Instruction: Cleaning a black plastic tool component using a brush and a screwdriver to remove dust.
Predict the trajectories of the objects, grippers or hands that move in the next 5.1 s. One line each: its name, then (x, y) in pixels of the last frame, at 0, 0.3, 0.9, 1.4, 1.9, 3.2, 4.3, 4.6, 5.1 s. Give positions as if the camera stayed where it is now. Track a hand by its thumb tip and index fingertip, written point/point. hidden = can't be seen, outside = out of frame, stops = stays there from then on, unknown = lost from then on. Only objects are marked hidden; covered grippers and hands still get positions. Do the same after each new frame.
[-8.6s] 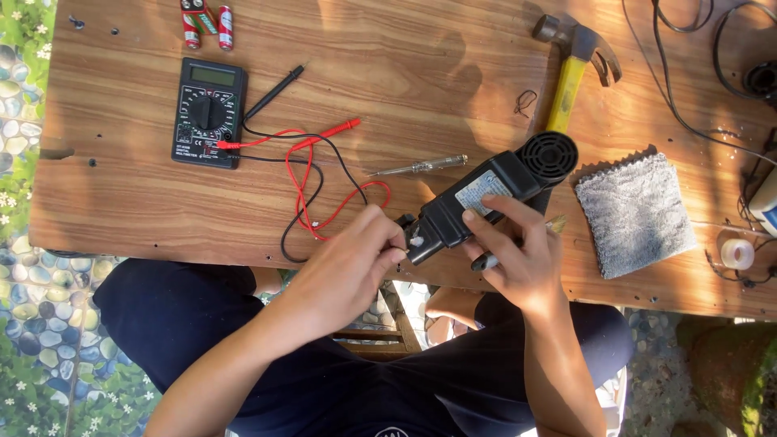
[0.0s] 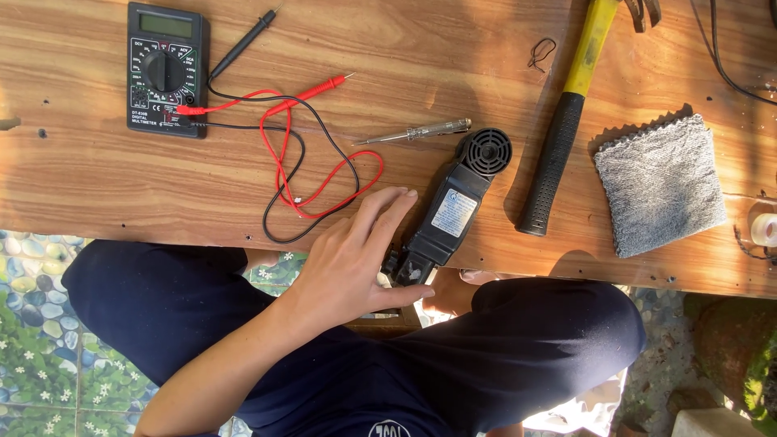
black plastic tool component with round grille and label: (454, 209) (454, 209) (455, 210) (460, 180) stops
paintbrush with black handle: hidden hidden (666, 295) (602, 211) (570, 189) (559, 199) (549, 201) (548, 202) (528, 213)
left hand: (434, 289)/(411, 195) (433, 287)/(407, 194) (428, 293)/(423, 210) (432, 263)/(407, 185) stops

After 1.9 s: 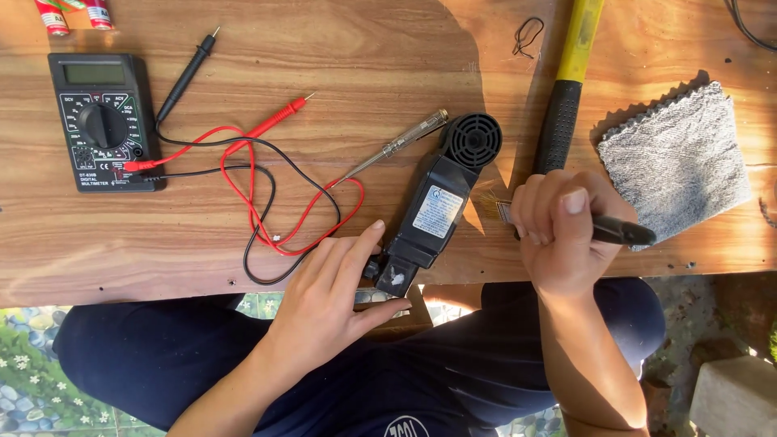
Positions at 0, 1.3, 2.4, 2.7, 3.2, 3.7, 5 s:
paintbrush with black handle: (561, 222) (549, 232) (539, 231) (538, 232) (515, 249) (513, 236) (528, 248)
right hand: (573, 194)/(561, 232) (603, 237)/(585, 267) (585, 228)/(570, 261) (588, 234)/(573, 266) (588, 190)/(565, 238) (563, 201)/(552, 238) (607, 183)/(586, 206)

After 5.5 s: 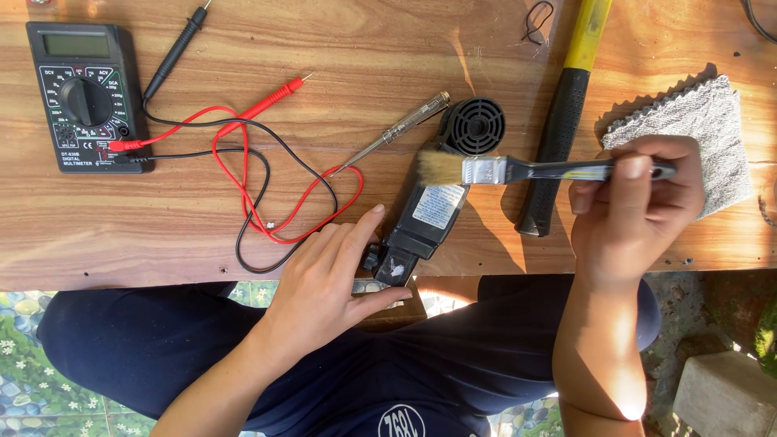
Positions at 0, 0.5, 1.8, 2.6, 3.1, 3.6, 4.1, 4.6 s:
black plastic tool component with round grille and label: (438, 199) (438, 196) (433, 195) (434, 182) stops
paintbrush with black handle: (537, 171) (504, 143) (478, 164) (455, 140) (315, 246) (237, 284) (238, 296) (236, 291)
left hand: (411, 292)/(377, 210) (411, 290)/(376, 211) (409, 289)/(397, 230) (411, 332)/(372, 236) (364, 298)/(359, 275) (324, 302)/(310, 277) (321, 314)/(317, 288) (314, 310)/(319, 283)
right hand: (627, 154)/(620, 162) (589, 173)/(586, 167) (567, 167)/(564, 169) (424, 284)/(446, 238) (383, 319)/(388, 291) (379, 305)/(383, 283) (387, 319)/(385, 300) (382, 310)/(387, 297)

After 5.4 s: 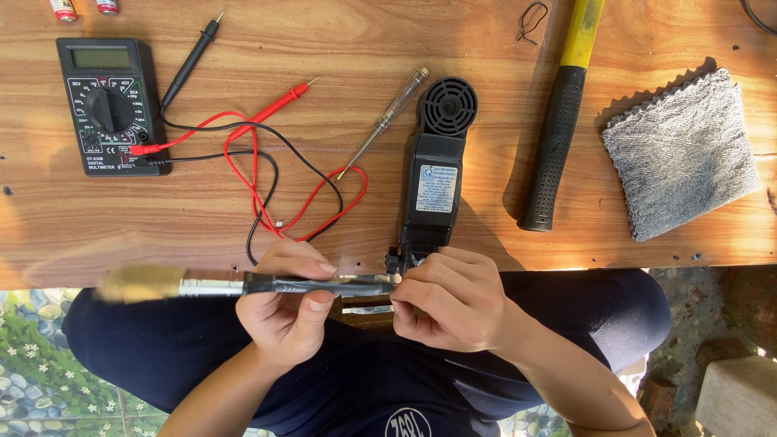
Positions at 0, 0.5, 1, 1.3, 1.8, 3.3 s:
paintbrush with black handle: (249, 284) (249, 303) (264, 304) (268, 302) (273, 299) (299, 384)
left hand: (327, 294)/(327, 272) (318, 297)/(323, 277) (333, 299)/(339, 278) (335, 298)/(342, 278) (337, 291)/(347, 274) (343, 388)/(349, 373)
right hand: (396, 289)/(399, 293) (391, 290)/(402, 280) (404, 281)/(416, 281) (407, 280)/(419, 280) (409, 272)/(414, 275) (386, 374)/(393, 363)

